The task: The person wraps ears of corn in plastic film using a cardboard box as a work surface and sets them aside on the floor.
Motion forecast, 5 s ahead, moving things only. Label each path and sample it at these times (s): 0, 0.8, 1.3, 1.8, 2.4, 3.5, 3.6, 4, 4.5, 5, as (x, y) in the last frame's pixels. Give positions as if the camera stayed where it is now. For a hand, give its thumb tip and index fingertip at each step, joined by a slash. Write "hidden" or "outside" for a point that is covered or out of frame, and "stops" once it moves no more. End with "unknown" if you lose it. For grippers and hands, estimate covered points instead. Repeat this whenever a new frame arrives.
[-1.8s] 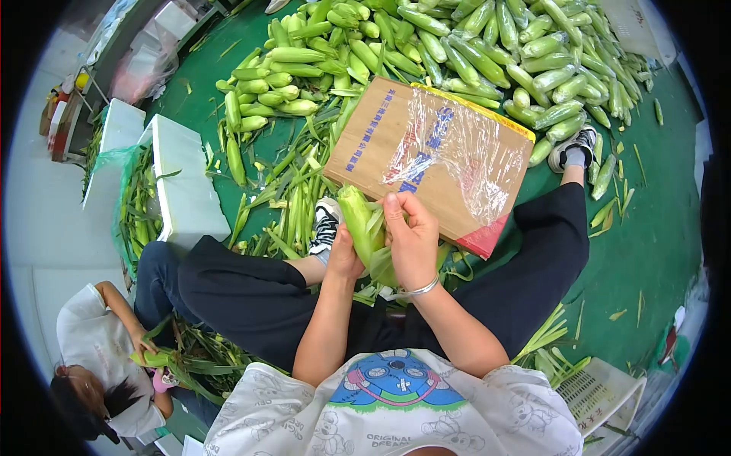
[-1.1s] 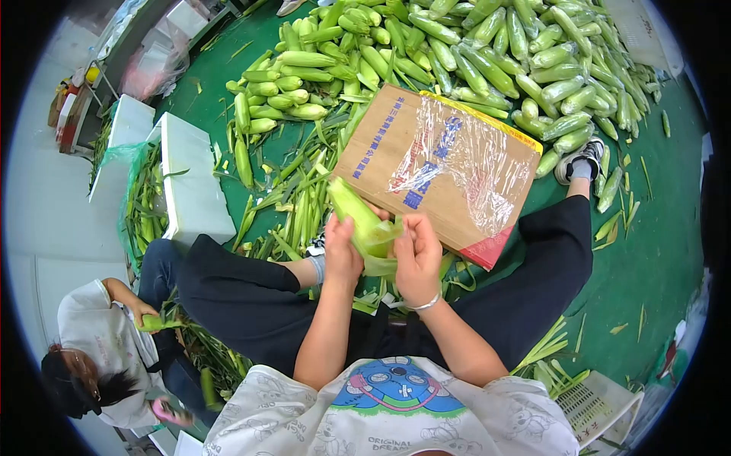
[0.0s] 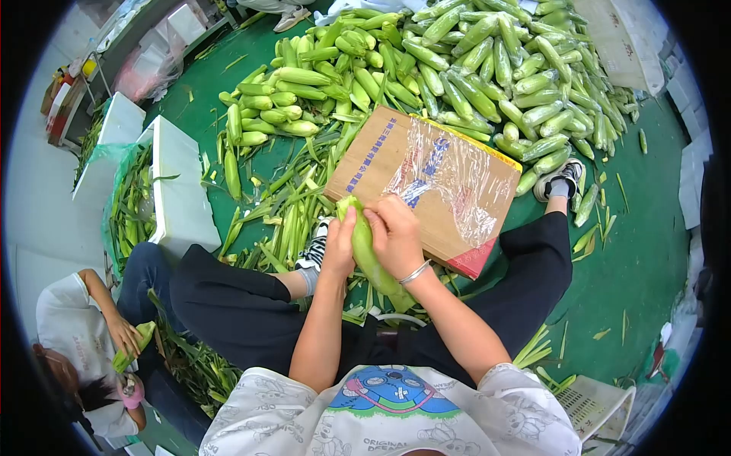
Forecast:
pale green ear of corn: (368, 249) (377, 231) (469, 207) (425, 198) (435, 220) (390, 305) (383, 278) (415, 273) (472, 107) hidden
clear plastic film: (451, 182) (451, 182) (446, 170) (442, 165) (446, 183) (439, 175) stops
left hand: (342, 208)/(362, 207) (387, 219)/(379, 209) (389, 193)/(366, 183) (411, 164)/(414, 171) (403, 226)/(420, 201) (381, 292)/(368, 317) (372, 272)/(364, 294) (399, 274)/(385, 262) (471, 104)/(472, 109) (314, 70)/(304, 79)
right hand: (366, 213)/(373, 211) (371, 268)/(387, 226) (461, 228)/(480, 202) (436, 221)/(427, 187) (496, 226)/(496, 225) (426, 208)/(439, 177) (426, 220)/(431, 191) (450, 279)/(442, 277) (473, 138)/(476, 140) (500, 96)/(498, 82)

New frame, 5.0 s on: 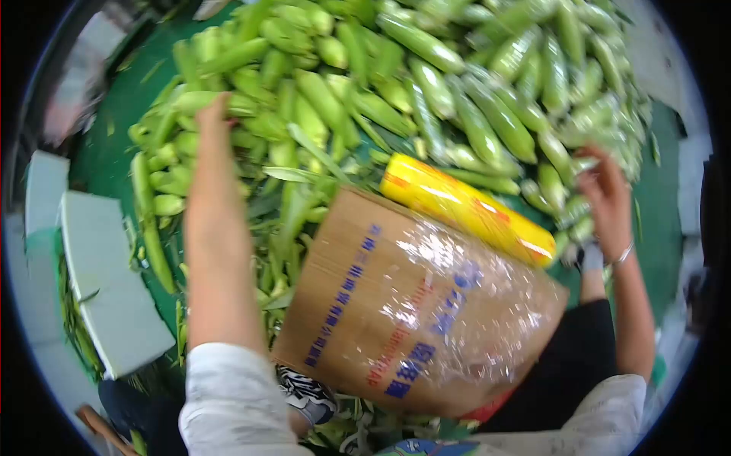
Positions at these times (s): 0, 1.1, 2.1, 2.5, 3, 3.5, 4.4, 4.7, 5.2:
green ear of corn: (212, 103) (478, 385) (475, 410) (478, 384) outside outside (606, 55) hidden hidden
plump green ear of corn: hidden hidden hidden hidden hidden hidden (236, 143) (417, 296) (484, 367)
clear plastic film: (445, 308) (491, 304) (477, 305) (479, 290) (470, 307) (470, 307) (470, 307) (466, 319) (482, 292)
left hand: (229, 88)/(219, 101) (448, 387)/(484, 368) (476, 404)/(484, 382) (457, 387)/(478, 361) outside outside (215, 138)/(233, 141) (367, 373)/(370, 314) (434, 377)/(481, 344)
right hand: (585, 182)/(585, 150) (479, 398)/(505, 372) (531, 353)/(551, 341) (477, 371)/(467, 335) outside/(452, 444) outside (622, 188)/(639, 162) (490, 431)/(511, 416) (531, 401)/(534, 399)

